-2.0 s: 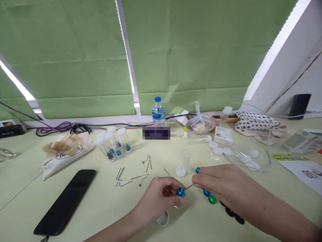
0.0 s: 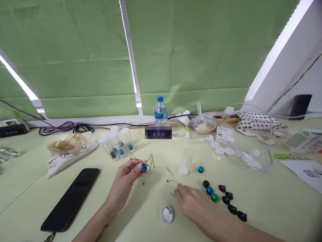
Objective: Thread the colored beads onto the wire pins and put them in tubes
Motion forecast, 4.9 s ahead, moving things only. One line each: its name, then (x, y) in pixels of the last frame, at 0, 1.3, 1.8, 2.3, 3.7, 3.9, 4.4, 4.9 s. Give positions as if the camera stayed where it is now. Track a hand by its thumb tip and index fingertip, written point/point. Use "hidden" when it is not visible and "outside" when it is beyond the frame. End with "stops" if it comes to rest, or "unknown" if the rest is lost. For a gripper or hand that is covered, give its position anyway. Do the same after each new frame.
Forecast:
shiny blue bead base: (143, 169) (157, 184) stops
wire pin with red bead: (135, 157) (149, 168) (155, 169) stops
small metal hex key: (173, 194) hidden (168, 199) (168, 199) (165, 200) (165, 203) (164, 202) (167, 208)
left hand: (142, 164)/(145, 166) (157, 188)/(160, 185) (143, 169)/(144, 171) (142, 176)/(142, 177) (120, 170)/(120, 172) (118, 169)/(120, 171) (128, 162)/(129, 165) (152, 195)/(155, 186)
right hand: (198, 208)/(180, 207) (190, 201)/(174, 196) (182, 200)/(174, 199) (180, 202)/(174, 203) (180, 200)/(172, 198) (180, 199)/(173, 198) (177, 191)/(174, 195) (178, 190)/(177, 195)

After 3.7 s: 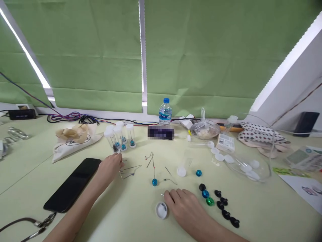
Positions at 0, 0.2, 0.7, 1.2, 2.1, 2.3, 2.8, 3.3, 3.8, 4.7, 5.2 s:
small metal hex key: (163, 195) (163, 196) (166, 189) (167, 189) (178, 181) (203, 168) (209, 169) (216, 165) (234, 161) (177, 201) (175, 207)
left hand: (120, 164)/(120, 166) (119, 163)/(120, 165) (129, 157)/(130, 161) (149, 191)/(152, 183) (141, 169)/(148, 169) (136, 162)/(140, 161) (119, 164)/(119, 164) (114, 166)/(119, 167) (113, 169)/(118, 170) (163, 237)/(160, 207) (165, 214)/(166, 205)
right hand: (175, 200)/(168, 198) (176, 199)/(168, 197) (174, 191)/(170, 194) (175, 189)/(173, 195) (188, 186)/(184, 186) (211, 172)/(209, 172) (218, 171)/(215, 170) (224, 166)/(221, 167) (239, 160)/(237, 163) (184, 200)/(184, 207) (184, 208)/(181, 213)

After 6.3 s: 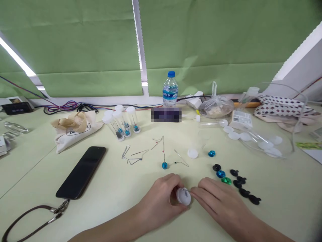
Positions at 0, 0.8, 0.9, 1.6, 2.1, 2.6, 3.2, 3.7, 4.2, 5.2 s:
small metal hex key: (188, 191) (187, 190) (188, 190) (189, 185) (188, 188) (188, 189) (188, 188) (188, 189) (187, 187) (192, 178)
left hand: (185, 206)/(183, 197) (186, 207)/(181, 198) (188, 207)/(180, 198) (188, 202)/(181, 192) (189, 203)/(181, 193) (188, 200)/(181, 194) (186, 198)/(182, 196) (186, 201)/(182, 197) (187, 202)/(183, 193) (180, 189)/(170, 181)
right hand: (198, 194)/(197, 200) (198, 194)/(197, 203) (197, 192)/(196, 202) (200, 189)/(194, 192) (201, 193)/(196, 197) (203, 195)/(196, 200) (206, 196)/(197, 204) (209, 196)/(198, 203) (197, 188)/(194, 196) (195, 179)/(196, 185)

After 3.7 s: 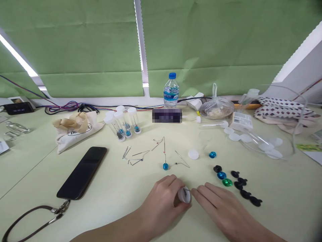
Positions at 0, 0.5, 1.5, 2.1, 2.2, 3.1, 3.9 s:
shiny blue bead base: (166, 167) (166, 167) (166, 167) (168, 166) (172, 171) (182, 186) (183, 189)
wire pin with red bead: (165, 152) (165, 152) (165, 152) (163, 154) (167, 156) (180, 169) (184, 175)
small metal hex key: (189, 190) (188, 188) (193, 179) (197, 177) (195, 177) (194, 190) (193, 193)
left hand: (187, 202)/(183, 199) (188, 203)/(184, 195) (181, 190)/(171, 182) (171, 171)/(173, 167) (175, 175)/(177, 172) (187, 194)/(190, 189) (184, 190)/(192, 196)
right hand: (210, 197)/(200, 205) (198, 190)/(195, 198) (196, 181)/(197, 186) (202, 180)/(202, 186) (202, 180)/(202, 187) (205, 193)/(198, 195) (219, 214)/(199, 199)

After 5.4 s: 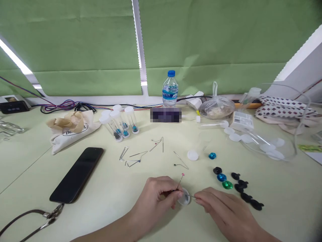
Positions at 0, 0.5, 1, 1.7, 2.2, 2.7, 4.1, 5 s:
shiny blue bead base: (176, 191) (177, 193) (179, 194) (178, 196) (171, 183) (175, 194) (176, 196) (175, 193)
wire pin with red bead: (181, 180) (182, 179) (177, 177) (181, 182) (173, 169) (179, 180) (175, 181) (180, 181)
small metal hex key: (191, 197) (193, 195) (190, 196) (186, 198) (190, 191) (187, 196) (185, 200) (186, 196)
left hand: (182, 192)/(187, 202) (181, 190)/(184, 201) (186, 201)/(187, 201) (185, 203)/(189, 204) (180, 186)/(177, 192) (185, 198)/(187, 204) (188, 205)/(189, 205) (187, 199)/(186, 203)
right hand: (205, 202)/(198, 205) (196, 192)/(193, 196) (215, 219)/(192, 200) (197, 200)/(193, 211) (202, 205)/(190, 187) (196, 198)/(193, 209) (188, 199)/(196, 220) (200, 199)/(188, 203)

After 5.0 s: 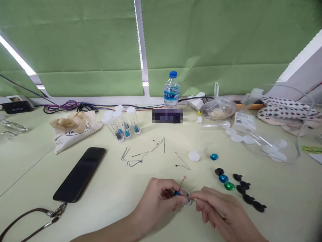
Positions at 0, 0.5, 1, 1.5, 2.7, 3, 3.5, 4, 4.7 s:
shiny blue bead base: (177, 194) (177, 191) (178, 195) (175, 190) (174, 187) (175, 190) (175, 190) (176, 191) (179, 190)
wire pin with red bead: (182, 182) (180, 178) (186, 184) (178, 178) (178, 176) (179, 178) (176, 177) (178, 179) (180, 171)
left hand: (189, 200)/(188, 204) (188, 194)/(185, 200) (190, 205)/(191, 205) (187, 194)/(184, 197) (185, 192)/(184, 196) (187, 196)/(186, 198) (188, 195)/(185, 198) (188, 200)/(186, 199) (185, 199)/(186, 192)
right hand: (202, 200)/(189, 204) (211, 213)/(191, 199) (189, 201)/(197, 220) (205, 208)/(189, 196) (195, 200)/(187, 194) (194, 193)/(200, 213) (203, 204)/(191, 200) (205, 202)/(194, 204) (206, 200)/(193, 200)

